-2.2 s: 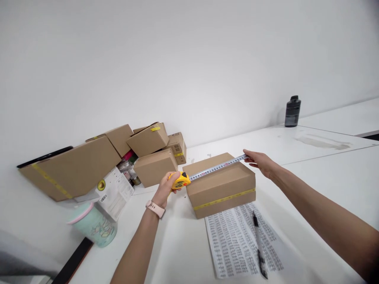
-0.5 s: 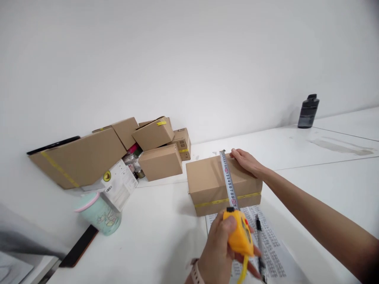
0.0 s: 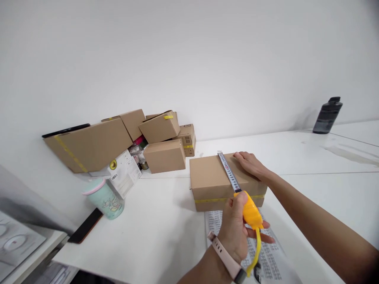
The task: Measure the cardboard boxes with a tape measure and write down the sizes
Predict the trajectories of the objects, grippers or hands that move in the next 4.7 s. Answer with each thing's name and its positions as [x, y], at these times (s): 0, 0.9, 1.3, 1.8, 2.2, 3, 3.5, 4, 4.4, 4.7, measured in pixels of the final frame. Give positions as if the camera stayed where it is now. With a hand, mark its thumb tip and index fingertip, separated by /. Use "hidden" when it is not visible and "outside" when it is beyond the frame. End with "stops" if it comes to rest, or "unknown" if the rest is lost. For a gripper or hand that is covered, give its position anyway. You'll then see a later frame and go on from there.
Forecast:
yellow tape measure: [250, 211] [253, 210] [226, 219] [191, 190] [203, 182] [230, 214] [231, 216] [230, 215] [233, 217] [232, 218]
cardboard box with yellow tape: [226, 181] [226, 181] [226, 181] [228, 177] [227, 164] stops
left hand: [246, 191]/[249, 200] [247, 192]/[250, 198] [234, 215]/[220, 201] [194, 181]/[191, 181] [208, 174]/[202, 172] [235, 207]/[228, 205] [239, 215]/[227, 207] [243, 218]/[227, 206] [245, 219]/[228, 207] [245, 221]/[226, 205]
right hand: [236, 153]/[233, 161] [223, 156]/[220, 159] [260, 145]/[251, 145] [256, 164]/[256, 154] [243, 145]/[244, 149] stops

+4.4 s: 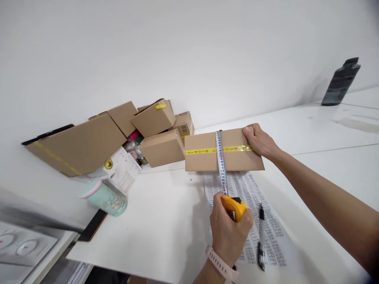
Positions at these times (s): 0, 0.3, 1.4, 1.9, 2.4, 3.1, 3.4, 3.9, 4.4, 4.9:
yellow tape measure: [235, 208] [233, 209] [233, 209] [234, 208] [233, 206] [236, 207] [244, 211] [231, 213] [232, 214] [220, 221]
left hand: [248, 210]/[229, 197] [248, 212]/[227, 196] [247, 212]/[227, 194] [246, 212]/[227, 194] [244, 209]/[223, 191] [251, 210]/[231, 193] [255, 212]/[236, 192] [237, 213]/[229, 194] [238, 214]/[229, 195] [223, 223]/[218, 199]
right hand: [244, 127]/[246, 132] [244, 128]/[246, 132] [244, 128]/[246, 133] [244, 128]/[246, 132] [244, 129]/[245, 133] [236, 133]/[221, 129] [235, 133]/[221, 129] [235, 133]/[222, 129] [233, 134]/[220, 129] [239, 136]/[228, 128]

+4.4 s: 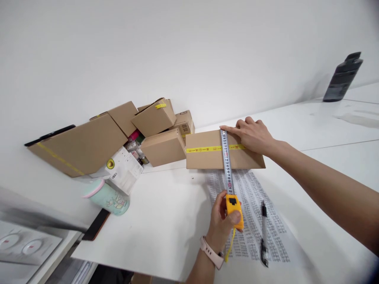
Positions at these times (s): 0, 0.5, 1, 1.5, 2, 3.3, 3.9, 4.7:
yellow tape measure: [235, 211] [223, 219] [191, 208] [211, 221] [218, 171] [212, 156] [209, 157] [209, 157]
cardboard box with yellow tape: [224, 150] [224, 152] [225, 168] stops
black and clear pen: [264, 233] [264, 233] [264, 233] [264, 233] [264, 233] [343, 233] [349, 245] [342, 242]
left hand: [241, 211]/[231, 192] [226, 220]/[221, 196] [195, 210]/[189, 186] [221, 240]/[220, 204] [228, 183]/[221, 152] [218, 165]/[215, 149] [280, 241]/[279, 224] [282, 243]/[279, 225]
right hand: [235, 132]/[222, 127] [241, 134]/[229, 126] [260, 177]/[242, 167] [285, 137]/[270, 136] [243, 157]/[234, 157] [311, 211]/[324, 221] [312, 222]/[304, 222] [286, 224]/[303, 239]

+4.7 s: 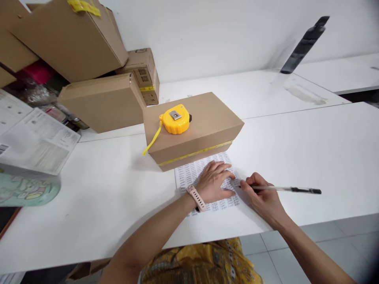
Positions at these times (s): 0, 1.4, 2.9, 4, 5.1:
black and clear pen: [280, 189] [280, 187] [278, 185] [281, 184] [257, 194]
right hand: [241, 181]/[250, 189] [241, 180]/[251, 189] [243, 178]/[252, 188] [244, 178]/[254, 187] [251, 177]/[241, 165]

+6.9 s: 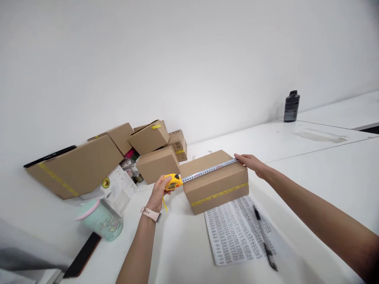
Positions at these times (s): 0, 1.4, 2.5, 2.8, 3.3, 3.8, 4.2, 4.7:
yellow tape measure: [172, 182] [173, 182] [229, 195] [232, 198] [232, 196] [232, 196] [232, 198] [178, 212]
left hand: [172, 175]/[174, 178] [173, 178]/[176, 179] [220, 178]/[227, 186] [224, 180]/[228, 189] [221, 179]/[229, 186] [215, 181]/[228, 186] [220, 185]/[229, 187] [176, 204]/[172, 202]
right hand: [232, 155]/[238, 162] [230, 152]/[238, 160] [233, 161]/[228, 159] [232, 162]/[227, 159] [232, 162]/[227, 159] [232, 162]/[227, 160] [232, 162]/[227, 160] [228, 174]/[224, 162]

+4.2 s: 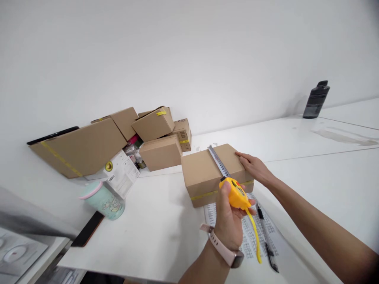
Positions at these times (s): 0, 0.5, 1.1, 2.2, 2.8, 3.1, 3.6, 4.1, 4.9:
yellow tape measure: [236, 194] [178, 201] [167, 162] [216, 200] [214, 200] [216, 202] [221, 203] [217, 201] [213, 215]
cardboard box with yellow tape: [217, 174] [213, 175] [207, 160] [205, 156] [205, 156] [205, 157] [205, 156] [205, 155] [204, 159]
left hand: [227, 181]/[236, 183] [177, 195]/[173, 192] [165, 153]/[166, 156] [219, 191]/[218, 191] [211, 192]/[218, 192] [213, 193]/[220, 194] [224, 197]/[221, 191] [221, 197]/[218, 190] [212, 220]/[210, 196]
right hand: [240, 157]/[234, 154] [235, 169]/[231, 156] [219, 138]/[223, 143] [220, 131]/[221, 139] [218, 138]/[206, 133] [216, 140]/[203, 138] [215, 139]/[202, 138] [214, 139]/[202, 137] [217, 142]/[211, 141]

